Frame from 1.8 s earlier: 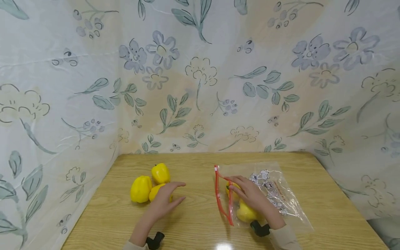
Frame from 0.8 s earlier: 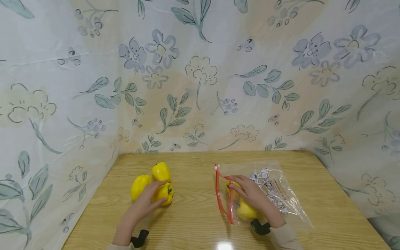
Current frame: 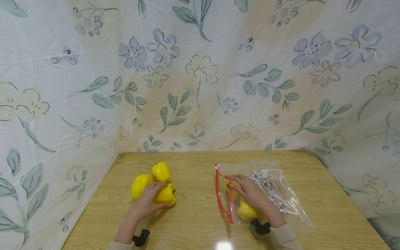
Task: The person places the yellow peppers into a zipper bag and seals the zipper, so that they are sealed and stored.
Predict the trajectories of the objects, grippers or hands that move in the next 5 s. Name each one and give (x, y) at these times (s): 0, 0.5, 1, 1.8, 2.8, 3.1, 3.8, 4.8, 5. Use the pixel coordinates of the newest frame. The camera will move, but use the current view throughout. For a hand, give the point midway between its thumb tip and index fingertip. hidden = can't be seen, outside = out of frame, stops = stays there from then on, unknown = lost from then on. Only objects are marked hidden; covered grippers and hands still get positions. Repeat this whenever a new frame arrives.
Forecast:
yellow bell pepper: (165, 195) (169, 196) (174, 198) (187, 196) (204, 199) (210, 198) (219, 197) (224, 202) (224, 203)
left hand: (169, 196) (172, 197) (178, 198) (190, 195) (208, 198) (214, 197) (225, 197) (224, 198) (220, 199)

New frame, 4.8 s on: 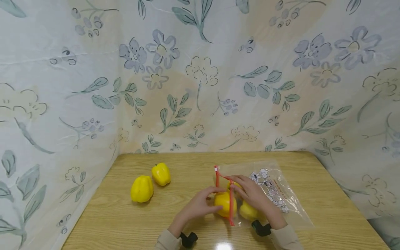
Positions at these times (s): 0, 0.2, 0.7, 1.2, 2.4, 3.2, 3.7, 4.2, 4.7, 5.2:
yellow bell pepper: (225, 204) (225, 204) (228, 204) (233, 203) (245, 208) stops
left hand: (225, 199) (221, 200) (222, 202) (226, 201) (236, 210) (234, 208) (229, 205) (221, 198) (209, 192) (196, 190)

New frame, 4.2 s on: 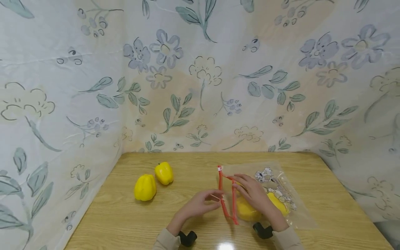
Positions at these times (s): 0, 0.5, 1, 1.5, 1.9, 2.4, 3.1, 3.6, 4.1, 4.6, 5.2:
left hand: (223, 200) (211, 193) (198, 191) (184, 191) (173, 190) (156, 191) (146, 195) (146, 191) (146, 188) (146, 191) (150, 194)

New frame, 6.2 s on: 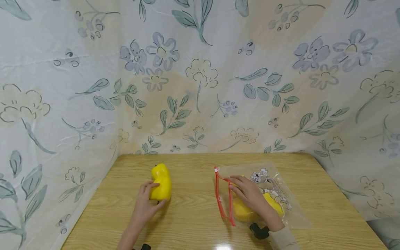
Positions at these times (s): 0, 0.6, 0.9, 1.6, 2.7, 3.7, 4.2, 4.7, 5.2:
yellow bell pepper: (161, 190) (169, 189) (176, 190) (190, 194) (208, 192) (217, 190) (218, 189) (221, 187) (221, 187)
left hand: (163, 194) (172, 195) (178, 195) (192, 199) (210, 197) (219, 193) (219, 188) (219, 186) (218, 184)

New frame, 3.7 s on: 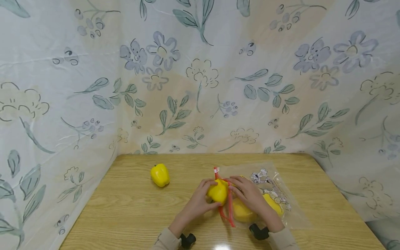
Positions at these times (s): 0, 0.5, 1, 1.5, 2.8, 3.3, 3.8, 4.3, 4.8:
yellow bell pepper: (218, 192) (219, 190) (222, 188) (223, 188) (227, 189) (231, 186) (233, 185) stops
left hand: (221, 195) (221, 190) (221, 188) (219, 185) (220, 187) (224, 191) stops

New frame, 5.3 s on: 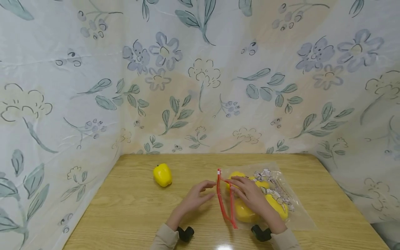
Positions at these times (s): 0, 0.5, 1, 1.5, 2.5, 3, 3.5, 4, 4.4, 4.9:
yellow bell pepper: (162, 175) (162, 175) (162, 175) (162, 175) (163, 176) (163, 175) (163, 176) (166, 176) (168, 176) (176, 179)
left hand: (217, 189) (202, 181) (190, 175) (179, 174) (165, 169) (165, 168) (164, 169) (166, 169) (169, 170) (175, 173)

